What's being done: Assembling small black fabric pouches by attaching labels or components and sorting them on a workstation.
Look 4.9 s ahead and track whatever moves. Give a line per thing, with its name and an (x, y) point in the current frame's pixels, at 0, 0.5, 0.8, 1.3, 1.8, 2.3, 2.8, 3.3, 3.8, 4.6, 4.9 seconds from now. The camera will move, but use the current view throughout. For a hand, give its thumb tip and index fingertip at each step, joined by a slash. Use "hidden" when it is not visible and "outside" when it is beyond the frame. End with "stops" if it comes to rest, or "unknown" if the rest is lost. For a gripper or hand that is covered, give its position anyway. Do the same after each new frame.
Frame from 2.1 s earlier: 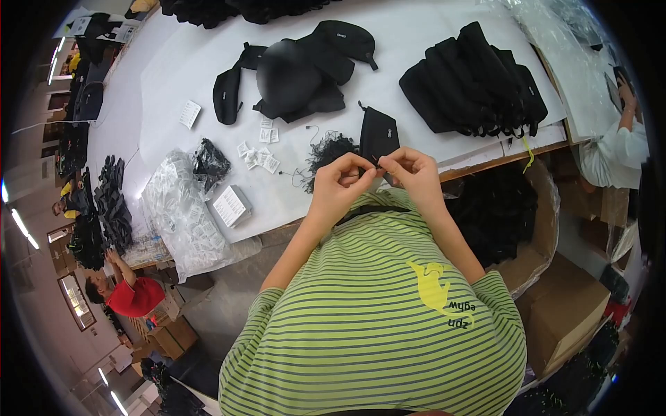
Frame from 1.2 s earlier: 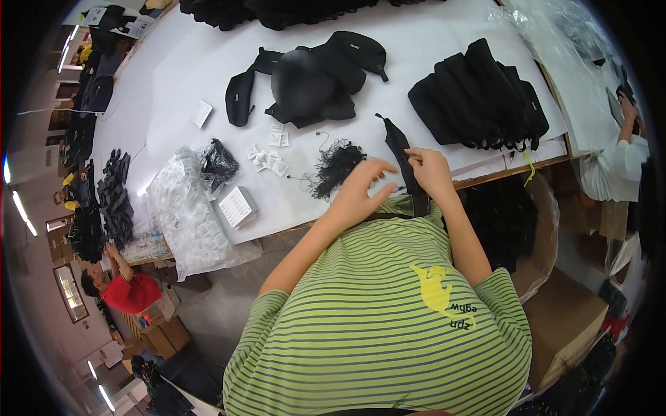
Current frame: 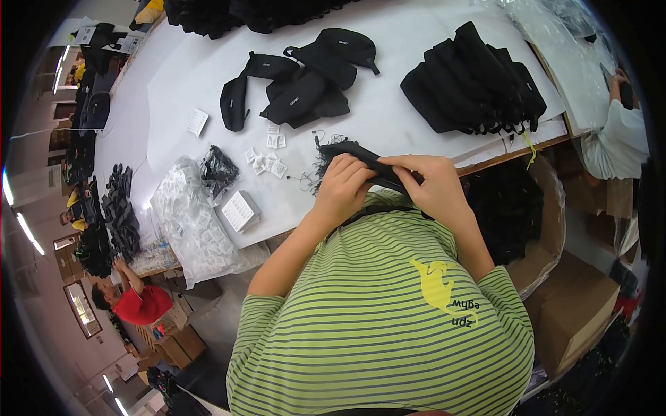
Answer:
black zip pouch: (373, 166) (359, 203) (357, 226) (371, 229) (367, 200) (356, 190) (360, 157) (342, 150) (320, 142) stops
black and white hang tag: hidden (421, 187) (485, 176) (397, 104) (346, 166) hidden hidden hidden hidden hidden hidden
small white desiccant packet: hidden hidden hidden hidden hidden (270, 160) (296, 138) hidden hidden hidden hidden
left hand: (367, 183)/(372, 172) (346, 218)/(339, 210) (340, 240)/(334, 232) (363, 255)/(353, 239) (348, 210)/(340, 195) (282, 155)/(268, 152) (295, 139)/(289, 136) (279, 153)/(254, 146) (315, 140)/(312, 130) (315, 134)/(329, 131) (303, 134)/(315, 127)
right hand: (400, 169)/(389, 160) (408, 196)/(412, 195) (500, 173)/(464, 137) (409, 112)/(395, 121) (369, 169)/(382, 163) (386, 203)/(395, 186) (383, 175)/(389, 166) (375, 167)/(379, 154) (366, 142)/(365, 154) (357, 185)/(360, 178) (362, 171)/(357, 145)

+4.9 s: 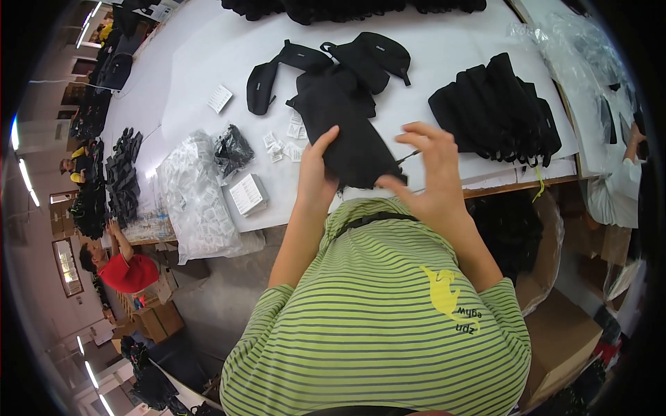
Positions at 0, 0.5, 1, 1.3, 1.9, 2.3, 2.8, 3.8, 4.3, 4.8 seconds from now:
black zip pouch: (351, 140) (373, 165) (496, 106) (535, 95) (537, 105) stops
black and white hang tag: (246, 193) (246, 193) (246, 193) (246, 193) (246, 190) (243, 192) (255, 166) (362, 172) (364, 181) (370, 176)
black tag string: hidden hidden hidden hidden (392, 172) (431, 167) (441, 164) (405, 160) (381, 163) (374, 161)
left hand: (335, 127)/(345, 123) (339, 177)/(324, 134) (364, 239)/(388, 210) (346, 396)/(395, 390) (256, 187)/(230, 188) (249, 196)/(224, 201) (255, 171)/(247, 165) (371, 174)/(366, 169) (357, 167)/(365, 170) (370, 163)/(372, 163)
right hand: (390, 174)/(392, 147) (406, 178)/(401, 144) (525, 143)/(530, 126) (542, 129)/(546, 110) (399, 177)/(400, 174) (459, 164)/(459, 160) (420, 189)/(419, 184) (385, 166)/(386, 164) (385, 168)/(387, 162) (380, 164)/(381, 160)

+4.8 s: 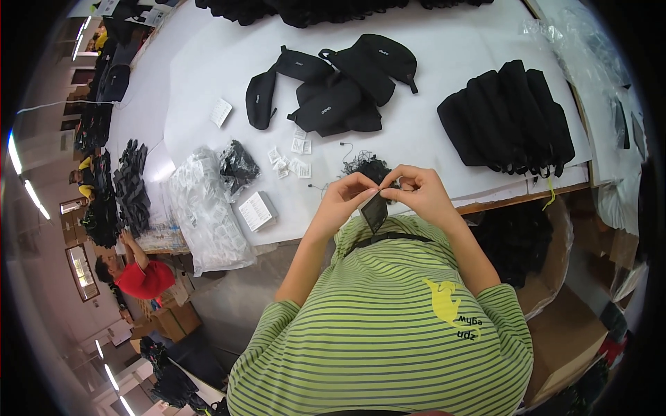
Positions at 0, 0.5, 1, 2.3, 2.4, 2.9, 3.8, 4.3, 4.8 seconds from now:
black zip pouch: (327, 106) (327, 106) (331, 112) (393, 188) (393, 190) (393, 197) (389, 221) (383, 236) (385, 219)
black and white hang tag: (374, 211) (371, 158) (384, 169) (383, 217) (384, 220) (386, 231) (392, 255) (417, 265) (435, 241)
black tag string: (379, 189) (381, 166) (386, 179) (414, 182) (413, 188) (409, 205) (404, 208) (421, 225) (446, 226)
left hand: (375, 191)/(377, 190) (374, 160)/(372, 161) (294, 118)/(295, 124) (381, 187)/(384, 184) (393, 196)/(396, 196) (403, 207)/(403, 206) (399, 208)/(396, 201) (372, 228)/(395, 220) (365, 230)/(364, 216)
right hand: (385, 194)/(386, 189) (383, 170)/(386, 173) (388, 179)/(390, 181) (424, 177)/(427, 173) (423, 181)/(423, 176) (415, 197)/(412, 190) (411, 210)/(410, 205) (428, 200)/(420, 194) (469, 206)/(461, 198)

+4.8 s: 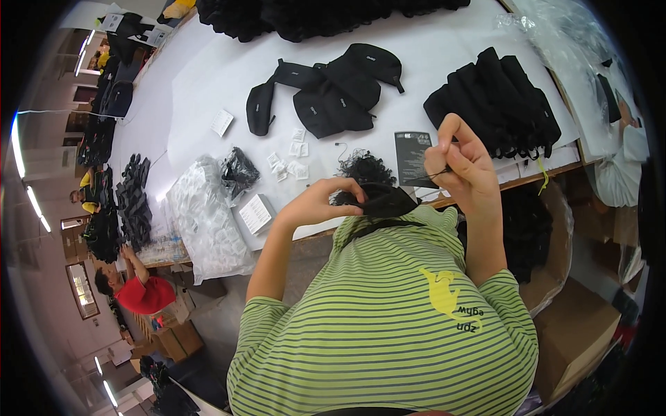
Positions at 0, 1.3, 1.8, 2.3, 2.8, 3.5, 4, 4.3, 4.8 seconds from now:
black zip pouch: (380, 202) (399, 205) (396, 207) (377, 227) (356, 231) (379, 212) (374, 196) (386, 211) (379, 196)
black and white hang tag: (415, 159) (468, 169) (462, 184) (416, 191) (480, 156) (423, 128) (409, 136) hidden hidden
black tag string: (432, 175) (493, 189) (476, 173) (454, 174) (436, 176) (429, 165) (430, 164) hidden hidden
left hand: (360, 214)/(359, 201) (383, 218)/(379, 206) (377, 221)/(373, 211) (355, 240)/(355, 232) (340, 242)/(341, 232) (370, 229)/(365, 215) (363, 214)/(357, 203) (372, 214)/(371, 201) (304, 169)/(295, 171)
right hand: (449, 150)/(441, 147) (519, 173)/(515, 172) (503, 155)/(485, 149) (412, 221)/(405, 189) (477, 163)/(478, 162) (427, 125)/(428, 145) (410, 141)/(414, 142) (381, 197)/(388, 186) (394, 206)/(401, 194)

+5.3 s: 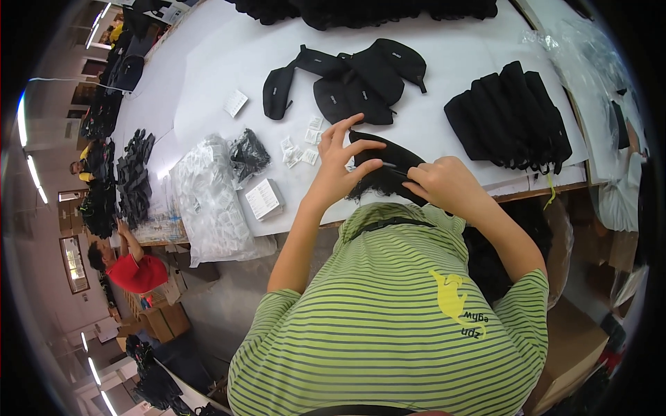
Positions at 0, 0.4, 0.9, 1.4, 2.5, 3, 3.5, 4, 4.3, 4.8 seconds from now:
black zip pouch: (387, 166) (365, 152) (396, 173) (396, 189) (366, 174) (379, 179) (367, 160) (383, 218) (430, 192) (552, 109)
left hand: (380, 166)/(378, 150) (353, 152)/(360, 140) (399, 168)/(397, 156) (401, 183)/(398, 168) (367, 177)/(354, 150) (382, 190)/(370, 164) (338, 158)/(357, 149) (353, 205)/(357, 197) (338, 198)/(343, 183) (271, 205)/(244, 206)
right hand: (409, 185)/(421, 181) (399, 177)/(407, 173) (431, 144)/(415, 138) (432, 143)/(434, 139) (398, 162)/(403, 123) (428, 112)/(413, 123) (385, 191)/(378, 160) (420, 216)/(404, 197) (477, 182)/(465, 165) (559, 134)/(564, 118)

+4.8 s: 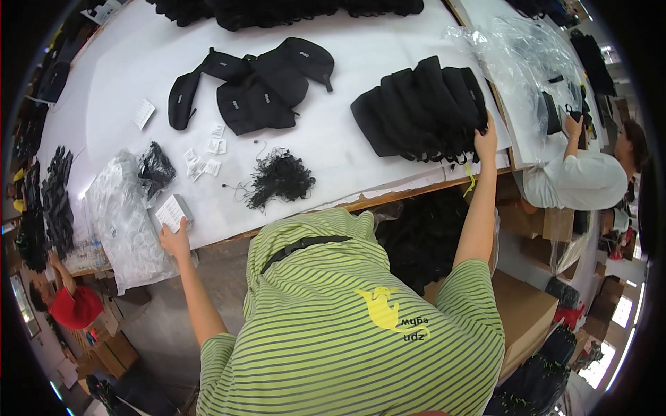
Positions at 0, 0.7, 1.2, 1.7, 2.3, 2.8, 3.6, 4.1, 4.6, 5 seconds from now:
black zip pouch: (281, 78) (281, 78) (281, 78) (281, 78) (281, 78) (281, 78) (281, 78) (283, 82) (285, 97) (288, 135)
black and white hang tag: (172, 213) (180, 202) (223, 209) (242, 203) (243, 192) (245, 200) (294, 195) (317, 148) (307, 133) (290, 175)
black tag string: (261, 148) (263, 147) (261, 149) (258, 149) (240, 167) (243, 183) (279, 168) (327, 142) (312, 126) (283, 155)
left hand: (184, 220)/(159, 223) (182, 208)/(171, 204) (222, 203)/(214, 201) (250, 198)/(237, 194) (261, 195)/(246, 180) (257, 195)/(252, 189) (280, 166)/(282, 170) (260, 70)/(245, 62) (278, 125)/(270, 121) (283, 166)/(289, 161)
right hand: (481, 125)/(487, 110) (274, 149)/(274, 146) (274, 155)/(274, 151) (266, 152)/(271, 151) (266, 169)/(264, 155) (266, 182)/(270, 163) (293, 171)/(296, 174) (330, 151)/(331, 155) (312, 140)/(314, 144) (295, 168)/(294, 163)

